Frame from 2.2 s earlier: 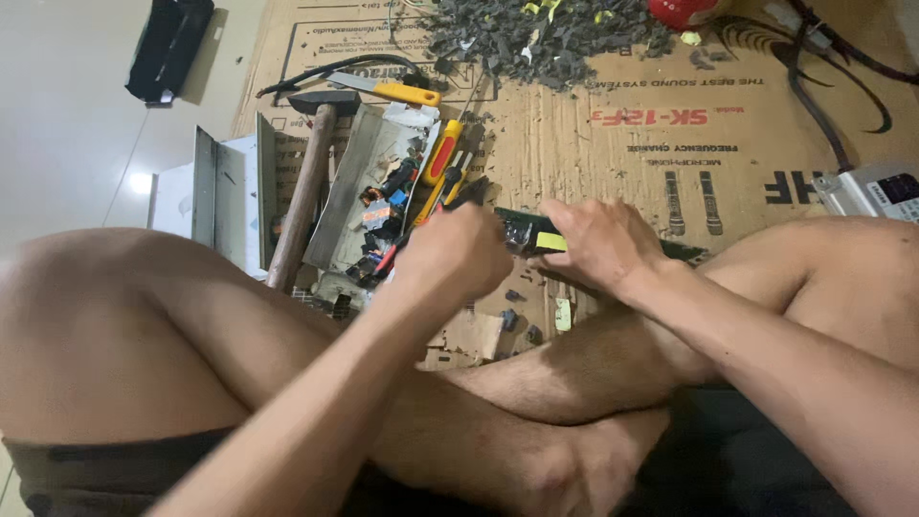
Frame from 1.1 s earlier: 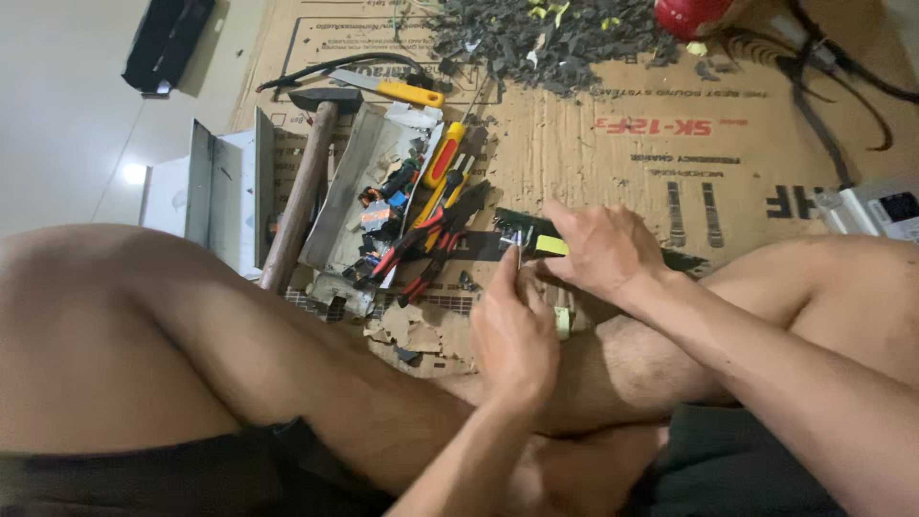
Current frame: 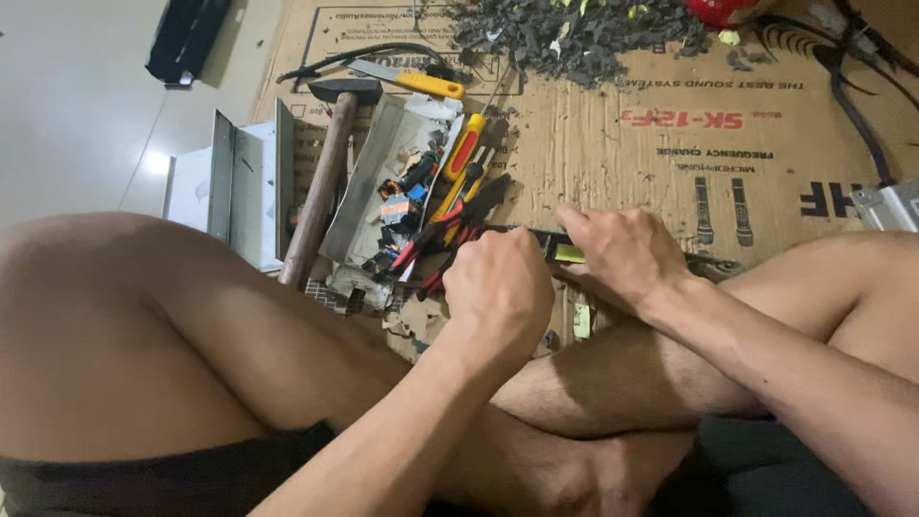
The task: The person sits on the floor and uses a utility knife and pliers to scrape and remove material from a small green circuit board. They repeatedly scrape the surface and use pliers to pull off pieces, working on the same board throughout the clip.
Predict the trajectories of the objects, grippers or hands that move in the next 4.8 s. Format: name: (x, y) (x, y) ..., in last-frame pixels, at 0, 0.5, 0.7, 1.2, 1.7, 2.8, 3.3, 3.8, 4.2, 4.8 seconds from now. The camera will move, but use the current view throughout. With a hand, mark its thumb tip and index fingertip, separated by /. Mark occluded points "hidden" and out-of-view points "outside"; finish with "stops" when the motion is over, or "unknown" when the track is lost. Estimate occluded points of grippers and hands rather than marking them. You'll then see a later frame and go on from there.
green circuit board: (620, 254) (621, 252) (617, 251) (618, 248) (607, 237) (623, 231) stops
small screwdriver with thin metal shaft: (514, 267) hidden hidden hidden (527, 259) hidden hidden hidden (554, 233) (548, 254)
left hand: (518, 270)/(517, 275) (522, 287)/(524, 282) (521, 287)/(529, 275) (524, 285)/(535, 284) (512, 266)/(529, 270) (522, 243)/(528, 246) (545, 229)/(541, 228) (579, 229)/(563, 234) (531, 262)/(540, 270) (536, 277)/(527, 285)
right hand: (571, 247)/(561, 218) (573, 277)/(575, 232) (572, 272)/(578, 230) (570, 272)/(576, 235) (564, 268)/(559, 220) (578, 257)/(603, 208) (580, 247)/(601, 199) (590, 257)/(588, 187) (565, 235)/(589, 177) (580, 171)/(598, 221)

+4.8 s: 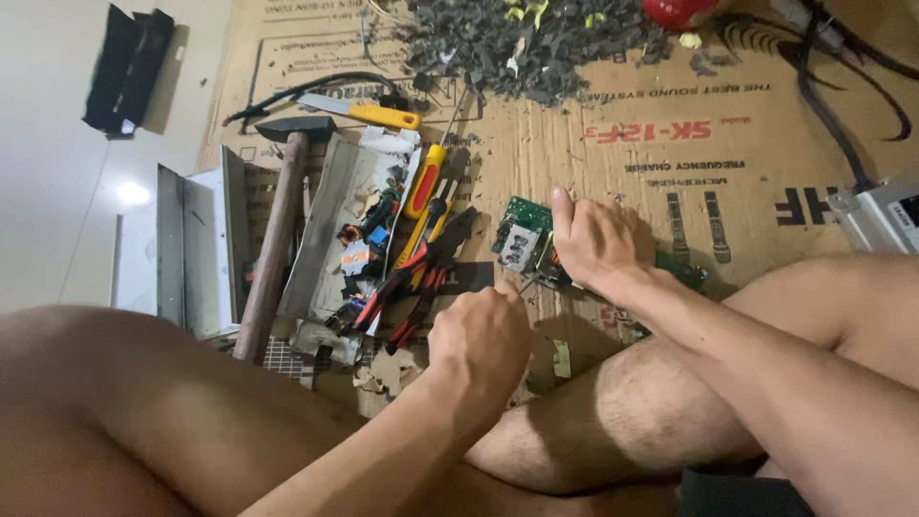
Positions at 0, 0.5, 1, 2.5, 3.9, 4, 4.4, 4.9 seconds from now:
green circuit board: (596, 257) (602, 264) (586, 275) (587, 267) stops
small screwdriver with thin metal shaft: (517, 293) (519, 296) (515, 314) hidden hidden hidden hidden hidden
left hand: (507, 319)/(498, 327) (508, 320)/(499, 325) (505, 337)/(507, 343) (518, 352)/(507, 317) (528, 278)/(528, 287) (522, 277)/(523, 283) (567, 290)/(540, 234) (519, 281)/(514, 268)
right hand: (543, 199)/(569, 244) (542, 209)/(566, 244) (534, 219)/(557, 272) (536, 217)/(563, 263) (528, 217)/(554, 254) (533, 210)/(558, 255) (523, 218)/(545, 249) (530, 212)/(548, 250)

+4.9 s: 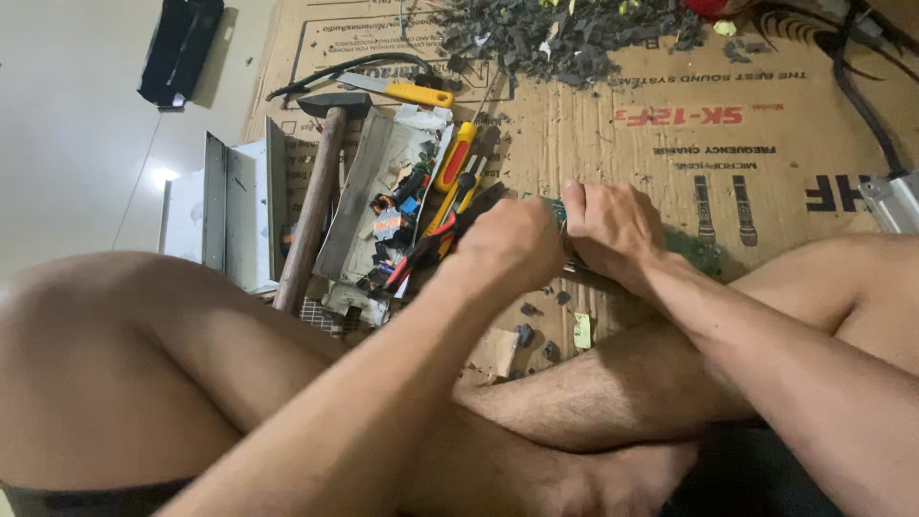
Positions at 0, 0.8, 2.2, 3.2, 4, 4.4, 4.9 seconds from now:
green circuit board: (615, 244) (610, 248) (611, 214) (621, 213) (612, 211) (607, 223) (607, 217)
small screwdriver with thin metal shaft: hidden (538, 238) hidden hidden hidden (493, 239) (495, 238)
left hand: (544, 248)/(539, 237) (530, 255)/(544, 251) (491, 222)/(485, 218) (521, 186)/(510, 195) (513, 233)/(523, 237) (480, 246)/(486, 242) (499, 236)/(505, 232)
right hand: (557, 186)/(572, 226) (571, 194)/(579, 232) (565, 207)/(569, 204) (563, 203)/(567, 206) (567, 207)/(564, 205) (530, 238)/(563, 214) (535, 239)/(571, 222)

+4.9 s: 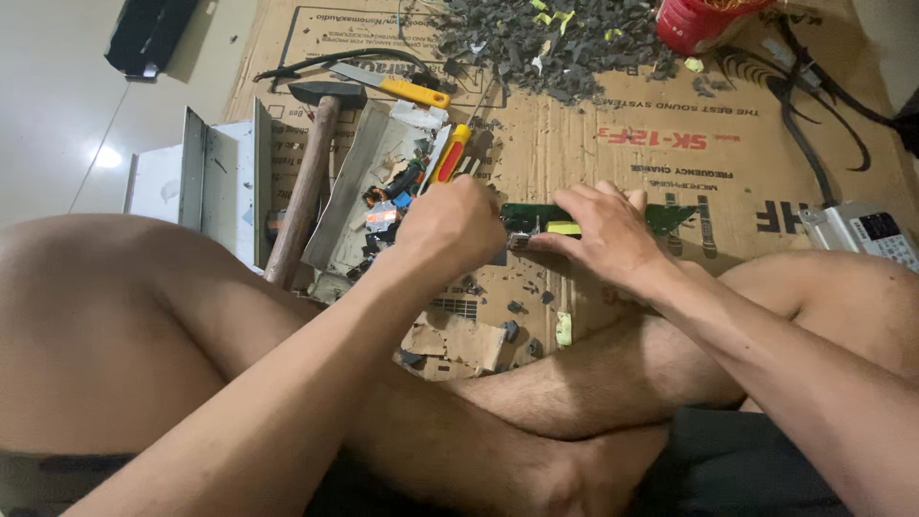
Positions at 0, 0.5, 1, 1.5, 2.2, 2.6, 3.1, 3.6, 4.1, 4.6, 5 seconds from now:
green circuit board: (595, 224) (593, 233) (605, 234) (603, 224) (607, 241) (609, 238) (598, 241) (599, 258) stops
small screwdriver with thin metal shaft: (494, 235) (496, 235) hidden hidden hidden hidden (513, 258) (508, 256) (493, 245) (499, 248) (502, 247)
left hand: (500, 234)/(502, 231) (486, 230)/(498, 232) (511, 230)/(509, 229) (509, 245)/(505, 250) (506, 241)/(505, 243) (508, 251)/(496, 258) (511, 267)/(514, 268) (503, 259)/(514, 249) (489, 249)/(496, 242) (494, 249)/(500, 242) (492, 243)/(503, 233)
right hand: (528, 240)/(560, 227) (530, 248)/(558, 226) (550, 239)/(561, 237) (546, 222)/(559, 228) (567, 246)/(561, 244) (557, 237)/(558, 235) (573, 270)/(568, 235) (556, 283)/(557, 253) (554, 276)/(556, 241) (551, 278)/(556, 245) (546, 278)/(557, 246)

